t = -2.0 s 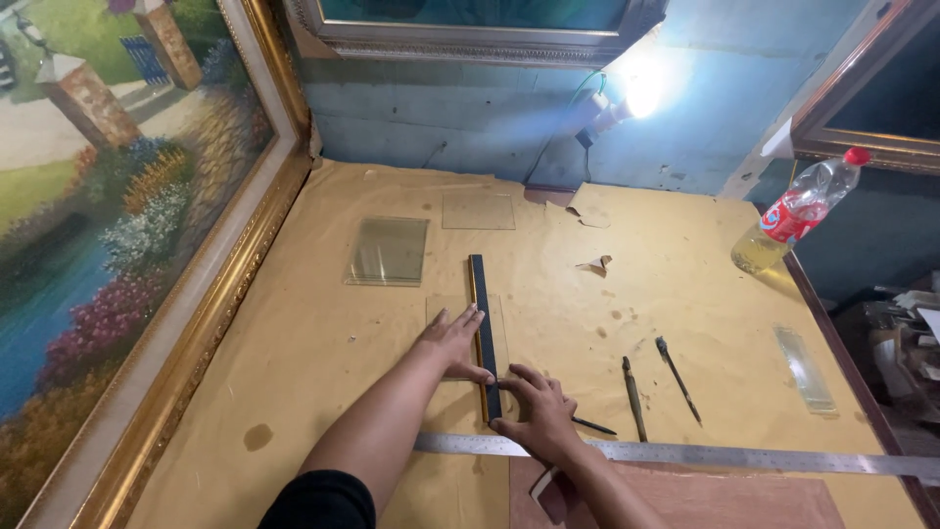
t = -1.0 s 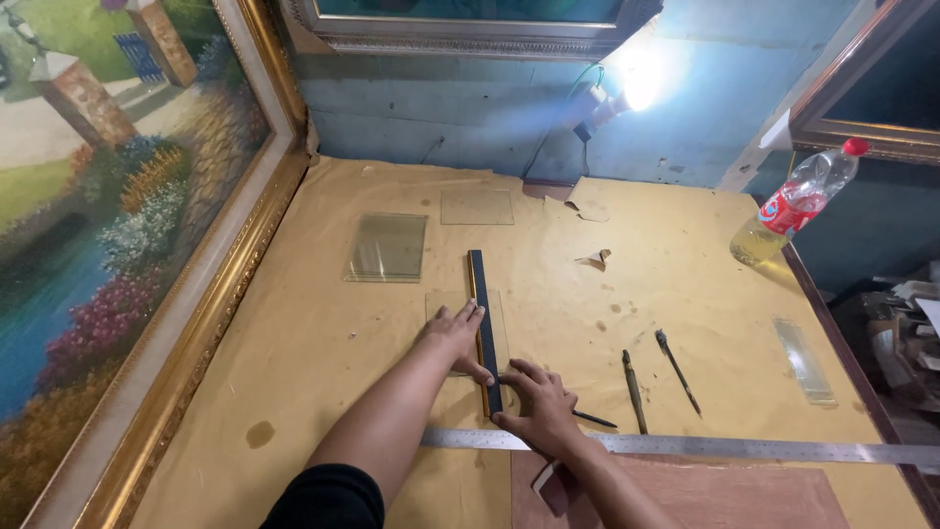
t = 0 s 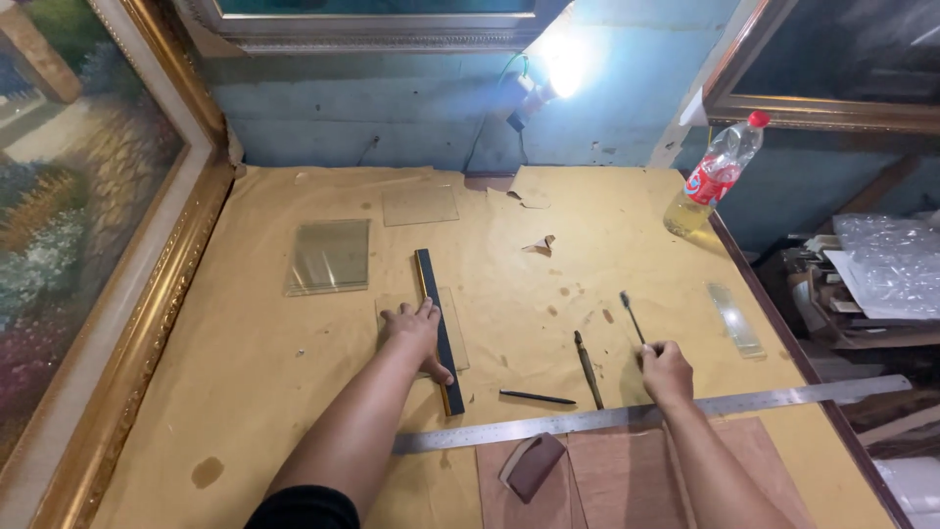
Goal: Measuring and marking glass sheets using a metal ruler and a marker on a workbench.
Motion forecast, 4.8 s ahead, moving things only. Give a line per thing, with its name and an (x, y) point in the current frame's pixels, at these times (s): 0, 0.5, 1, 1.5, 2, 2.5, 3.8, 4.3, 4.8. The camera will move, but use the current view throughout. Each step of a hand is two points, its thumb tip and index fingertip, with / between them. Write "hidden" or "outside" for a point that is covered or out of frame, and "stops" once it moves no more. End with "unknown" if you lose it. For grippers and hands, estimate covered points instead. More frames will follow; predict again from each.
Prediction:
thin black brush: (637, 326) (484, 354) (445, 304) (445, 315) (543, 341) (619, 346) (455, 254) stops
wood-handled glass cutter: (587, 369) (587, 369) (587, 369) (587, 369) (587, 369) (587, 369) (451, 347) (434, 284) (453, 361)
left hand: (456, 383)/(434, 310) (454, 385)/(433, 311) (450, 382)/(432, 309) (450, 384)/(433, 309) (454, 386)/(433, 313) (456, 387)/(435, 312) (435, 372)/(431, 306) (445, 379)/(429, 306) (428, 371)/(432, 307)
right hand: (644, 348)/(651, 350) (493, 358)/(485, 353) (462, 320)/(457, 314) (468, 323)/(463, 322) (568, 351)/(561, 337) (575, 365)/(598, 365) (453, 350)/(457, 348) (433, 276)/(440, 276) (451, 356)/(461, 357)

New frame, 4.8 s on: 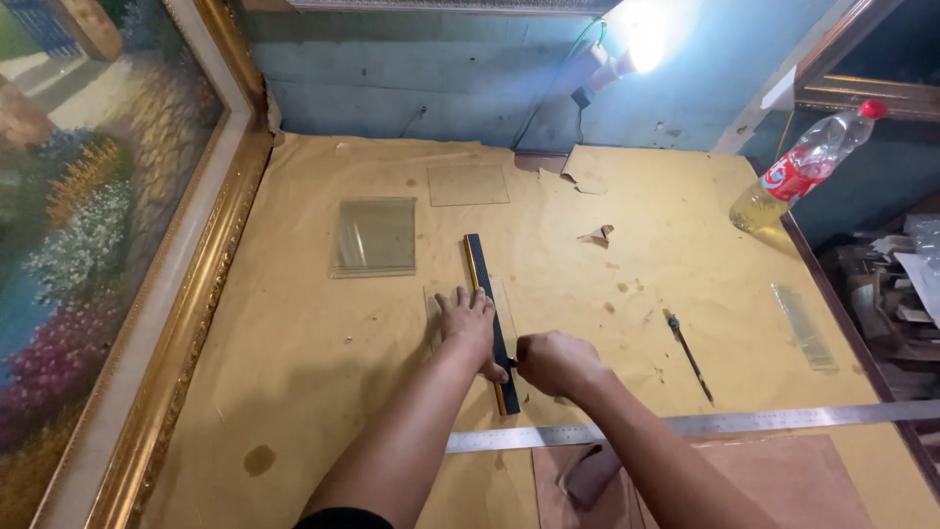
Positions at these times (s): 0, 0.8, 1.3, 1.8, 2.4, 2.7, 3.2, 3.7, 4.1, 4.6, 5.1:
wood-handled glass cutter: (514, 363) (501, 318) (490, 278) (488, 279) (489, 283) (487, 279) (489, 280) (489, 279) (488, 281) (498, 327) (552, 382)
left hand: (488, 373)/(491, 304) (479, 355)/(491, 304) (500, 374)/(489, 301) (504, 391)/(487, 304) (469, 361)/(491, 305) (473, 360)/(492, 306) (467, 359)/(490, 305) (474, 345)/(493, 307) (507, 387)/(487, 308) stops
right hand: (516, 361)/(522, 359) (504, 319)/(510, 317) (494, 271)/(496, 272) (497, 270)/(500, 272) (497, 275)/(497, 272) (491, 272)/(498, 269) (494, 271)/(499, 269) (492, 273)/(498, 270) (492, 273)/(501, 273) (499, 326)/(509, 323) (538, 391)/(557, 389)

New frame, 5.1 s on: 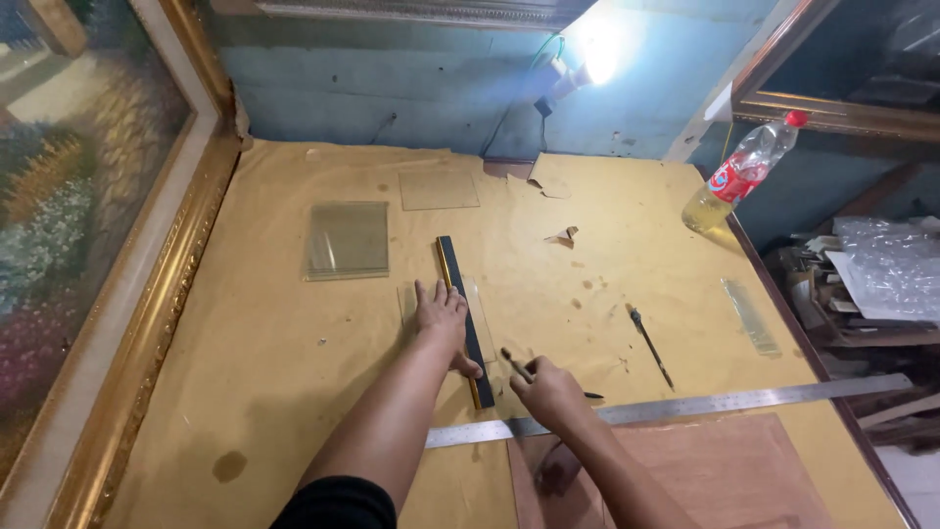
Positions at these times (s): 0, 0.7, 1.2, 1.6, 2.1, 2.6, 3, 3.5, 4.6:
black and gold straightedge: (466, 320) (508, 284) stops
wood-handled glass cutter: (521, 372) (570, 327) stops
clear glass sheet: (439, 320) (443, 320) (438, 328) (450, 333) (501, 326) (652, 378) (637, 367) (634, 362) (569, 301)
narrow glass strip: hidden hidden hidden (497, 335) (571, 310) (777, 342) (789, 305) (765, 304) (755, 311)
left hand: (477, 373)/(462, 301) (435, 363)/(404, 343) (425, 347)/(388, 350) (412, 353)/(407, 338) (477, 349)/(470, 332) (630, 377)/(619, 361) (636, 368)/(626, 355) (637, 354)/(626, 346) (543, 348)/(526, 323)
right hand: (507, 376)/(526, 375) (537, 346)/(558, 339) (472, 353)/(481, 349) (500, 351)/(498, 344) (583, 352)/(587, 345) (786, 379)/(780, 362) (811, 345)/(806, 334) (794, 332)/(786, 327) (600, 375)/(590, 361)

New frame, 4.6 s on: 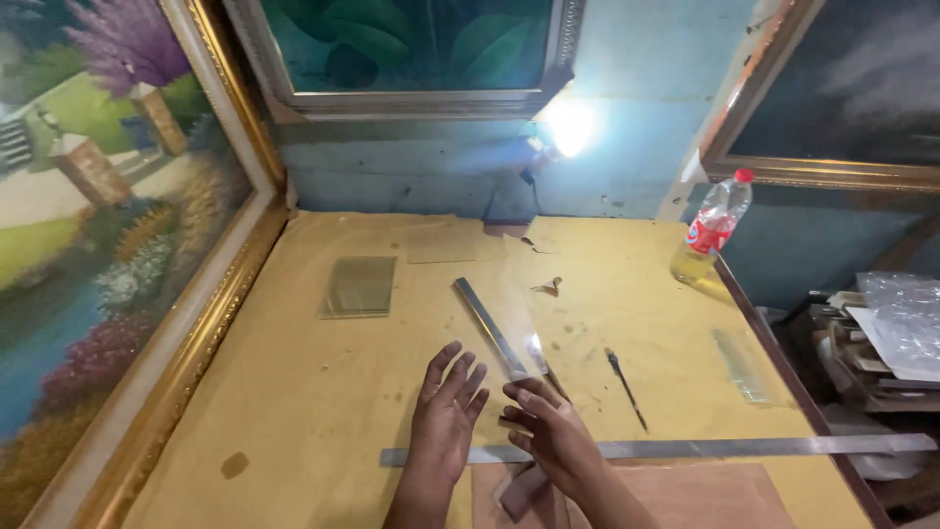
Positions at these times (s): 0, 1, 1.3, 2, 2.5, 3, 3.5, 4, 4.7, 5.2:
clear glass sheet: (511, 335) (484, 303) (478, 262) (444, 240) stops
left hand: (462, 365)/(457, 347) (380, 359)/(404, 353) (410, 349)/(409, 341) (434, 353)/(428, 357) (426, 355)/(425, 351) (427, 363)/(422, 350) (407, 421)/(405, 388) (408, 428)/(396, 400) (354, 319)/(379, 294) (358, 319)/(377, 306)
right hand: (517, 394)/(515, 384) (498, 314)/(496, 311) (501, 269)/(505, 268) (470, 226)/(472, 226) (492, 215)/(493, 220) (478, 373)/(474, 369) (465, 395)/(467, 393) (463, 393)/(468, 395) (471, 388)/(474, 395) (470, 386)/(476, 395)

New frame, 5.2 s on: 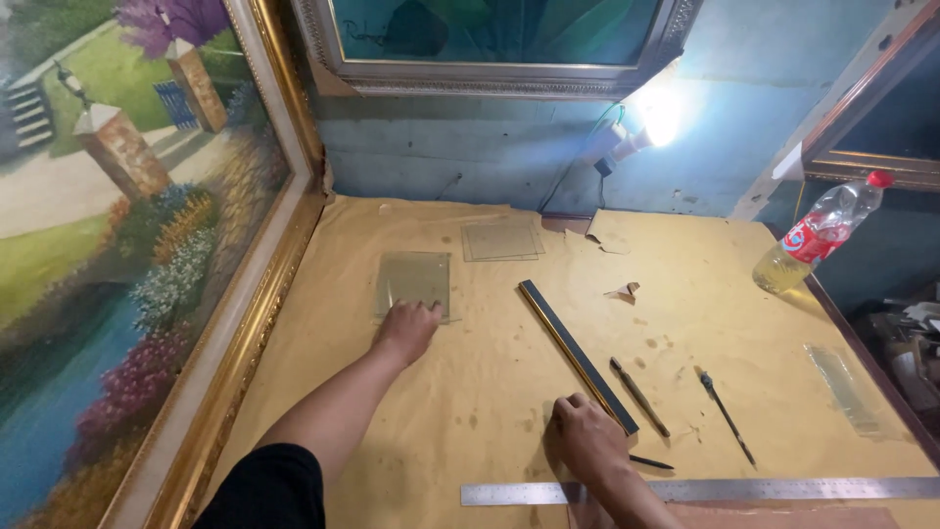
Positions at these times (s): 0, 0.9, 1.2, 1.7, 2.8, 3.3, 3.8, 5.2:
black and gold straightedge: (577, 356) (577, 356) (577, 356) (565, 348) (672, 360) stops
clear glass sheet: (414, 287) (564, 439) (567, 430) (535, 399) (531, 370) stops
long metal ruler: (734, 489) (734, 489) (734, 489) (734, 489) (761, 485) (779, 436) (781, 404) (758, 407)
black marker: (648, 461) (648, 461) (648, 461) (648, 461) (648, 461) (648, 461) (648, 461) (623, 378)
left hand: (414, 327)/(434, 311) (584, 494)/(564, 456) (532, 471)/(515, 460) (514, 440)/(508, 424) (591, 459)/(559, 414) (551, 423)/(523, 401) (541, 404)/(493, 403) (546, 406)/(498, 408)
right hand: (556, 414)/(560, 423) (611, 437)/(591, 418) (623, 448)/(601, 425) (620, 436)/(630, 413) (685, 501)/(689, 486) (705, 426)/(701, 431) (701, 421)/(696, 396) (606, 381)/(595, 375)

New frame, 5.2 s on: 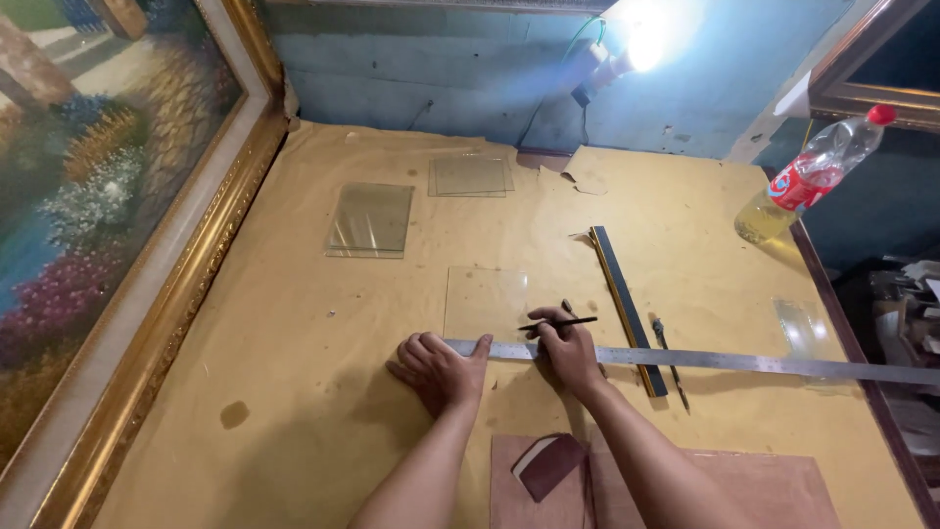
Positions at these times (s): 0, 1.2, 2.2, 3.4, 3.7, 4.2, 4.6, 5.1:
clear glass sheet: (486, 309) (486, 309) (486, 309) (486, 309) (486, 309) (487, 314) (482, 333) (476, 356)
long metal ruler: (705, 360) (703, 359) (703, 359) (712, 366) (719, 372) (746, 362) (727, 366) (705, 368)
black marker: (560, 323) (549, 325) (549, 326) (616, 364) (632, 369) (654, 330) (639, 337) (622, 356)
left hand: (487, 347)/(436, 345) (484, 346)/(438, 346) (484, 344)/(437, 345) (485, 345)/(438, 342) (483, 338)/(439, 335) (539, 378)/(512, 335) (532, 411)/(509, 361) (486, 377)/(463, 347)
right hand: (547, 326)/(537, 320) (530, 334)/(525, 331) (527, 337)/(522, 333) (599, 369)/(597, 342) (626, 372)/(618, 347) (651, 341)/(631, 322) (635, 350)/(617, 328) (616, 359)/(602, 336)

